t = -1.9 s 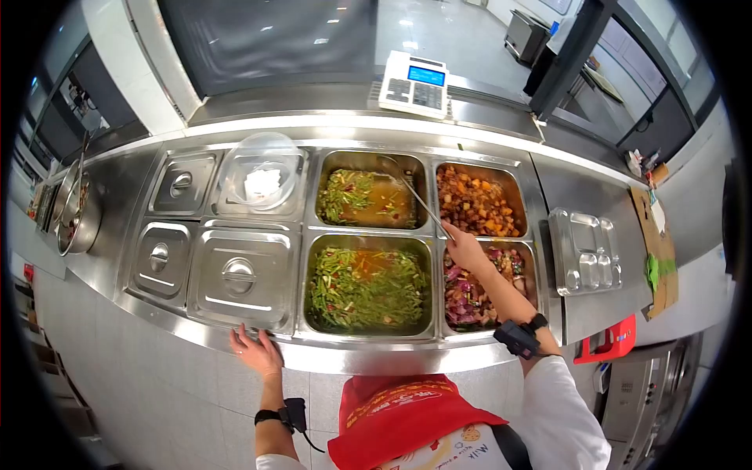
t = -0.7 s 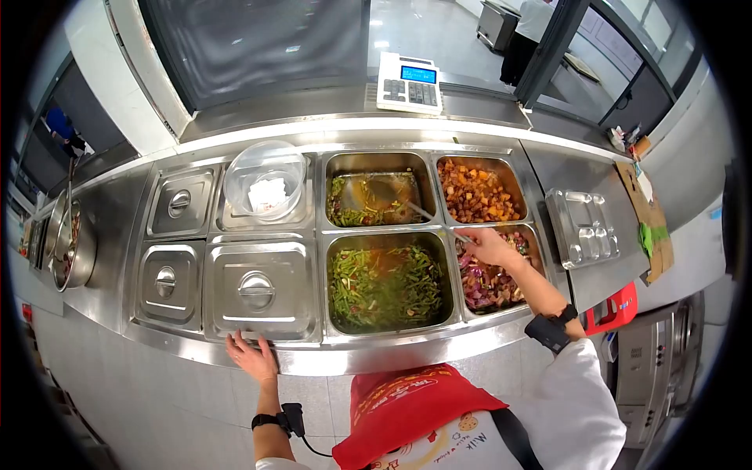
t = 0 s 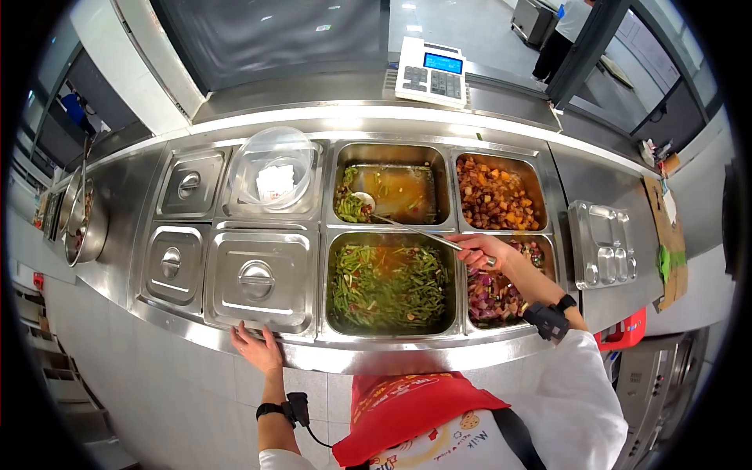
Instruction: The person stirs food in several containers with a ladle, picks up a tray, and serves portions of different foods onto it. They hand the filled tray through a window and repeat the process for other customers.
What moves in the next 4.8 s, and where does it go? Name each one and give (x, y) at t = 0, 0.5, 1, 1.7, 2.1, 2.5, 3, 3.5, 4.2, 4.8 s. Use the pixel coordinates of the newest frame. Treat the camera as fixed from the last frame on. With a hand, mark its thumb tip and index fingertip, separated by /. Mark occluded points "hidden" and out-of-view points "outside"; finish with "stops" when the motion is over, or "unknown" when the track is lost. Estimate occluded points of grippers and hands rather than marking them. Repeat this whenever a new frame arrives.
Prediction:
long-handled metal ladle: (407, 228) (432, 221) (454, 280) (392, 194) (411, 213) (405, 224) (399, 221) (420, 221) (451, 191) (456, 218)
right hand: (461, 244)/(445, 238) (498, 261)/(482, 250) (528, 311)/(515, 296) (433, 229)/(420, 211) (481, 250)/(466, 235) (473, 246)/(455, 238) (459, 248)/(443, 236) (469, 254)/(457, 237) (488, 232)/(480, 215) (511, 245)/(503, 235)

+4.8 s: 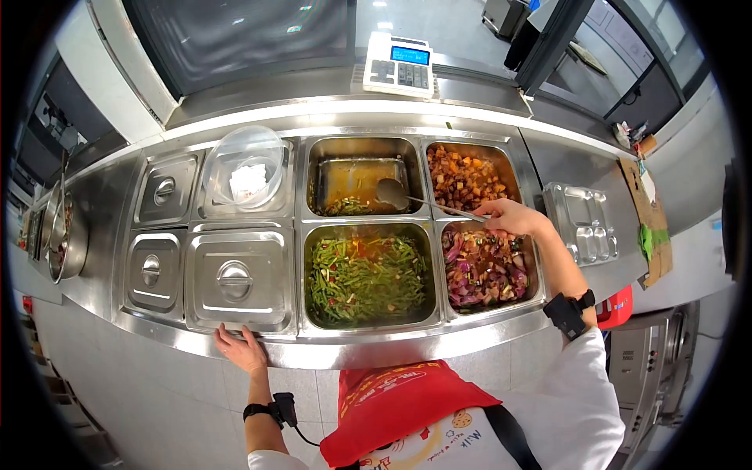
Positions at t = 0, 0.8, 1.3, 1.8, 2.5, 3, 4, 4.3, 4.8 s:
long-handled metal ladle: (428, 203) (380, 218) (402, 214) (421, 212) (376, 193) (421, 190) (378, 217) (404, 235) (439, 194)
right hand: (485, 226)/(476, 217) (432, 231)/(420, 228) (474, 248)/(457, 238) (500, 248)/(482, 233) (424, 220)/(411, 206) (483, 211)/(472, 201) (440, 243)/(428, 237) (481, 258)/(464, 248) (528, 226)/(511, 211)

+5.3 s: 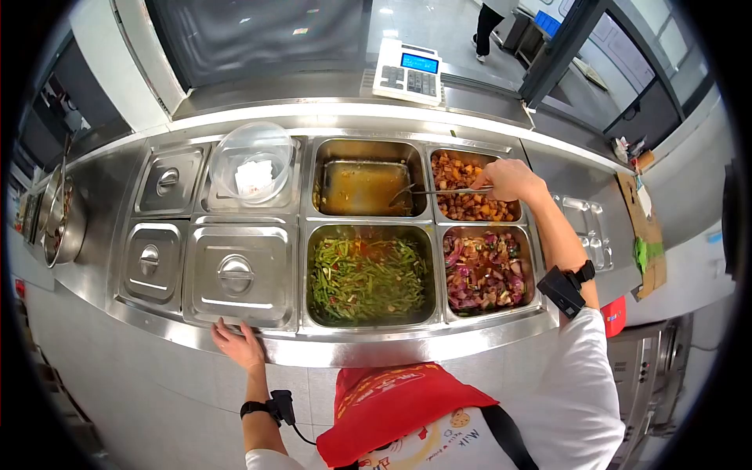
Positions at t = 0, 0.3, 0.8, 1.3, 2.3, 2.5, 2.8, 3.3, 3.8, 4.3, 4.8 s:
long-handled metal ladle: (437, 192) (434, 203) (386, 216) (396, 221) (416, 267) (434, 275) (420, 290) (408, 306) stops
left hand: (240, 323)/(219, 319) (240, 323)/(218, 319) (240, 323)/(219, 318) (241, 323)/(221, 318) (241, 323)/(221, 319) (241, 325)/(221, 323) (249, 362)/(230, 356) (387, 419)/(383, 410) (566, 332)/(563, 338) (588, 236)/(583, 220) (584, 243)/(581, 231)
right hand: (493, 196)/(480, 185) (491, 199)/(479, 191) (432, 222)/(423, 222) (466, 245)/(450, 237) (501, 305)/(488, 290) (492, 320)/(484, 302) (463, 335)/(458, 318) (529, 365)/(523, 366) (566, 396)/(563, 398) (608, 350)/(608, 351) (635, 275)/(634, 276)

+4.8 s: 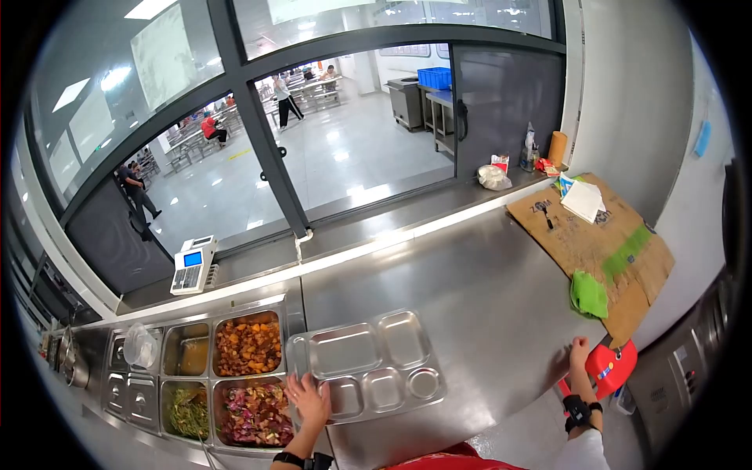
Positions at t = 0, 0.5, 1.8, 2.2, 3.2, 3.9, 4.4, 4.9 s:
left hand: (327, 386)/(308, 375) (334, 389)/(316, 389) stops
right hand: (577, 340)/(576, 341) (576, 298)/(588, 288) (578, 301)/(586, 290) (577, 301)/(586, 290) (584, 282)/(590, 279) (588, 294)/(592, 290) stops

